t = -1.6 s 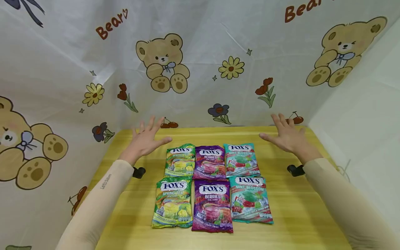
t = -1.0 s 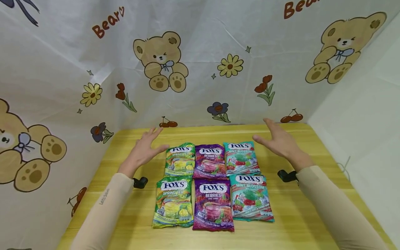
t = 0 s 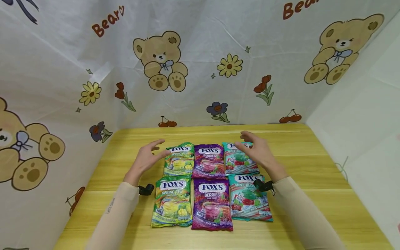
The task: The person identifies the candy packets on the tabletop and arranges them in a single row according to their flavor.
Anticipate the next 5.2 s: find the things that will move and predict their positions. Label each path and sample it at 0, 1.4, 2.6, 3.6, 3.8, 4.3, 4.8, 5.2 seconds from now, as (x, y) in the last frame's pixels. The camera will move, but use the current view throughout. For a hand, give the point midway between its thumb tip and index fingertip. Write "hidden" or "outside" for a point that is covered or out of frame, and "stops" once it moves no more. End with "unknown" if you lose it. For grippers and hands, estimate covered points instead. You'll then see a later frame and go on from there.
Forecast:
green Fox's candy packet: (179, 159) (179, 159) (176, 160) (174, 157) (171, 154) (166, 149) (156, 145) (149, 141)
left hand: (169, 146) (167, 159) (166, 162) (162, 156) (162, 154) (155, 151) (149, 148) (142, 144)
right hand: (241, 138) (207, 149) (191, 155) (188, 153) (187, 152) (179, 150) (169, 149) (164, 149)

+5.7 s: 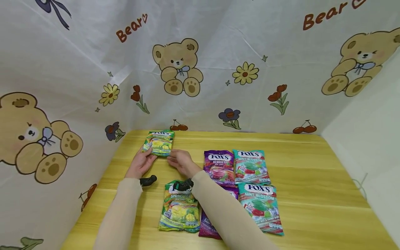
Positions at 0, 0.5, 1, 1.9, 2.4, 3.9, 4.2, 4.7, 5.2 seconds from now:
green Fox's candy packet: (180, 206) (180, 206) (180, 206) (180, 206) (180, 206) (179, 207) (178, 202) (178, 189) (178, 172)
left hand: (151, 144) (153, 144) (144, 147) (150, 169) (155, 181) (167, 197) (166, 193) (168, 183) (168, 168)
right hand: (172, 152) (174, 153) (178, 155) (194, 165) (205, 179) (199, 198) (199, 194) (199, 183) (193, 177)

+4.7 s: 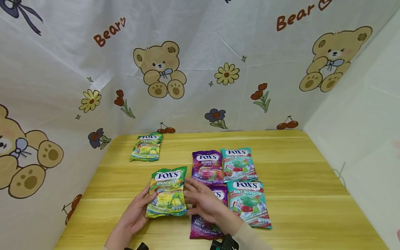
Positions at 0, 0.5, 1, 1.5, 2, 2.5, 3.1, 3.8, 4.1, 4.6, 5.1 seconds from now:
green Fox's candy packet: (167, 192) (166, 175) (167, 163) (168, 151) (170, 146) stops
left hand: (156, 187) (156, 171) (156, 159) (156, 149) (159, 145) (160, 144) (158, 144) (158, 147) (164, 150) (179, 161) (187, 169)
right hand: (187, 185) (181, 179) (181, 169) (181, 159) (182, 153) (184, 150) (184, 149) (185, 148) (186, 147) (194, 153) (212, 160)

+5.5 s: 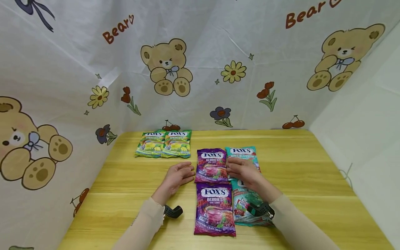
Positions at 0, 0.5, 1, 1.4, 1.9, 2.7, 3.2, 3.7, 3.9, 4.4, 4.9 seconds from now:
purple Fox's berries candy packet: (212, 165) (212, 164) (211, 164) (211, 165) (210, 165) (210, 161) (208, 153) (205, 146) (203, 143) stops
left hand: (193, 166) (198, 165) (199, 167) (198, 167) (198, 167) (197, 161) (196, 153) (193, 147) (192, 147) stops
right hand: (232, 162) (231, 166) (229, 165) (226, 167) (226, 164) (223, 163) (219, 156) (215, 149) (214, 146) stops

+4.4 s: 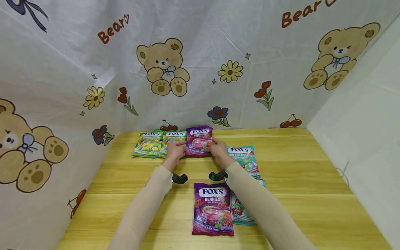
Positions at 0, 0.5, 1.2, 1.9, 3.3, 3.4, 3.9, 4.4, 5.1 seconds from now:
purple Fox's berries candy packet: (212, 209) (212, 209) (212, 209) (212, 209) (212, 209) (212, 209) (207, 209) (206, 207) (211, 198)
left hand: (190, 145) (188, 144) (187, 151) (188, 171) (197, 202) (196, 202) (198, 199) (197, 197) (201, 187)
right hand: (211, 143) (211, 145) (212, 147) (221, 165) (234, 199) (233, 198) (229, 198) (226, 197) (224, 191)

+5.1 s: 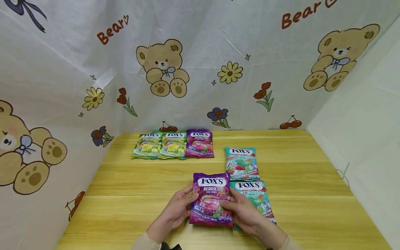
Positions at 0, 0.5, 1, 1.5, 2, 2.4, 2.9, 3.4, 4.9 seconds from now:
purple Fox's berries candy packet: (211, 199) (215, 180) (218, 162) (221, 149) (222, 142) stops
left hand: (201, 189) (204, 176) (206, 162) (209, 151) (212, 144) (213, 142) (215, 142) (215, 145) (217, 155)
right hand: (224, 193) (230, 176) (230, 159) (231, 148) (232, 141) (232, 139) (233, 138) (236, 140) (257, 150)

